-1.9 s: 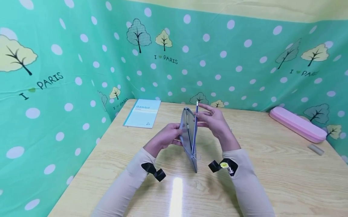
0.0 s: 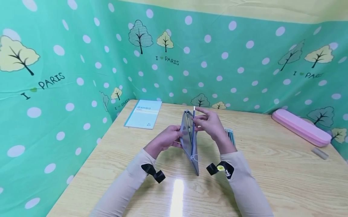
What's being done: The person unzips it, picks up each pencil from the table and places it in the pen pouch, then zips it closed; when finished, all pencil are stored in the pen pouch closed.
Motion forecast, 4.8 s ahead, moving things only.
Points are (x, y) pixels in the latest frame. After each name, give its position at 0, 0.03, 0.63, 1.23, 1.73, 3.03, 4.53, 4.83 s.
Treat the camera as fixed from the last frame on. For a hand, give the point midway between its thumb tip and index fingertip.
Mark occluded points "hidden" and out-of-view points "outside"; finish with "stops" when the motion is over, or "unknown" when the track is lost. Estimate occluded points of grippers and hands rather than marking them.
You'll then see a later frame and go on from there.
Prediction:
right hand: (193, 114) (193, 114) (194, 114) (199, 118) (209, 122) (226, 130) (233, 139) (233, 139)

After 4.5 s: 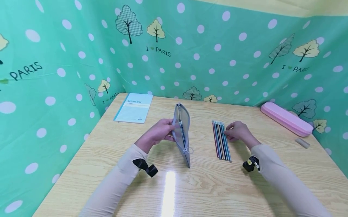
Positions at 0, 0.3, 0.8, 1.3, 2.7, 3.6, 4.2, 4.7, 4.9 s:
light blue pencil: (227, 143) (228, 143) (230, 143) (231, 135) (229, 132) (221, 132) (212, 132) (208, 131) (205, 131)
right hand: (225, 132) (225, 133) (226, 132) (229, 124) (227, 115) (218, 117) (209, 115) (206, 116) (203, 114)

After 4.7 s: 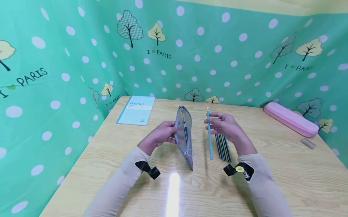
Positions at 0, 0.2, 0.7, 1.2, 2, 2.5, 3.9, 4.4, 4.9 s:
light blue pencil: (210, 133) (207, 133) (196, 128) (189, 127) (188, 125) (188, 123) (186, 129) hidden hidden
right hand: (207, 117) (205, 116) (194, 112) (187, 110) (188, 108) (189, 107) (188, 111) (195, 109) (203, 116)

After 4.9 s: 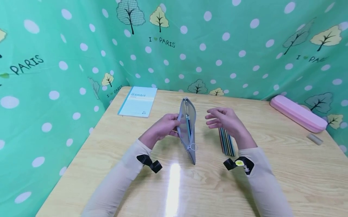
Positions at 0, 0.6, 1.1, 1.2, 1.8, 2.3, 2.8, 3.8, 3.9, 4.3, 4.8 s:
teal striped pencil: hidden (231, 137) (231, 137) (231, 137) (231, 137) (230, 135) (233, 135) (235, 128) (235, 128) (233, 126) (227, 124)
right hand: (208, 110) (223, 116) (230, 119) (231, 120) (229, 123) (228, 125) (231, 126) (234, 117) (234, 116) (234, 114) (228, 112)

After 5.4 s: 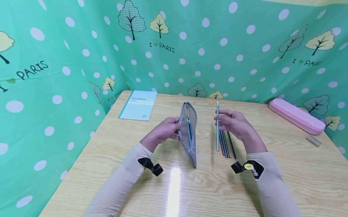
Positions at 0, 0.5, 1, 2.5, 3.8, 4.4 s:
teal striped pencil: (218, 127) (210, 127) (201, 127) (193, 121) hidden hidden
right hand: (217, 115) (209, 115) (200, 114) (192, 108) (204, 107) (214, 113)

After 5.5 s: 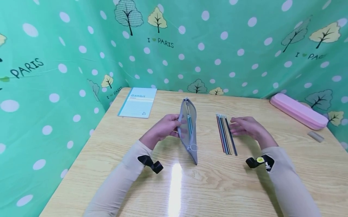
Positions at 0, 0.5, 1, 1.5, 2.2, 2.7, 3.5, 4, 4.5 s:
black striped pencil: (231, 135) (231, 135) (231, 137) (234, 134) (229, 128) (226, 128) (216, 126) (200, 123) (192, 120)
right hand: (231, 121) (231, 122) (228, 127) (231, 122) (228, 115) (225, 114) (214, 112) (198, 109) (190, 106)

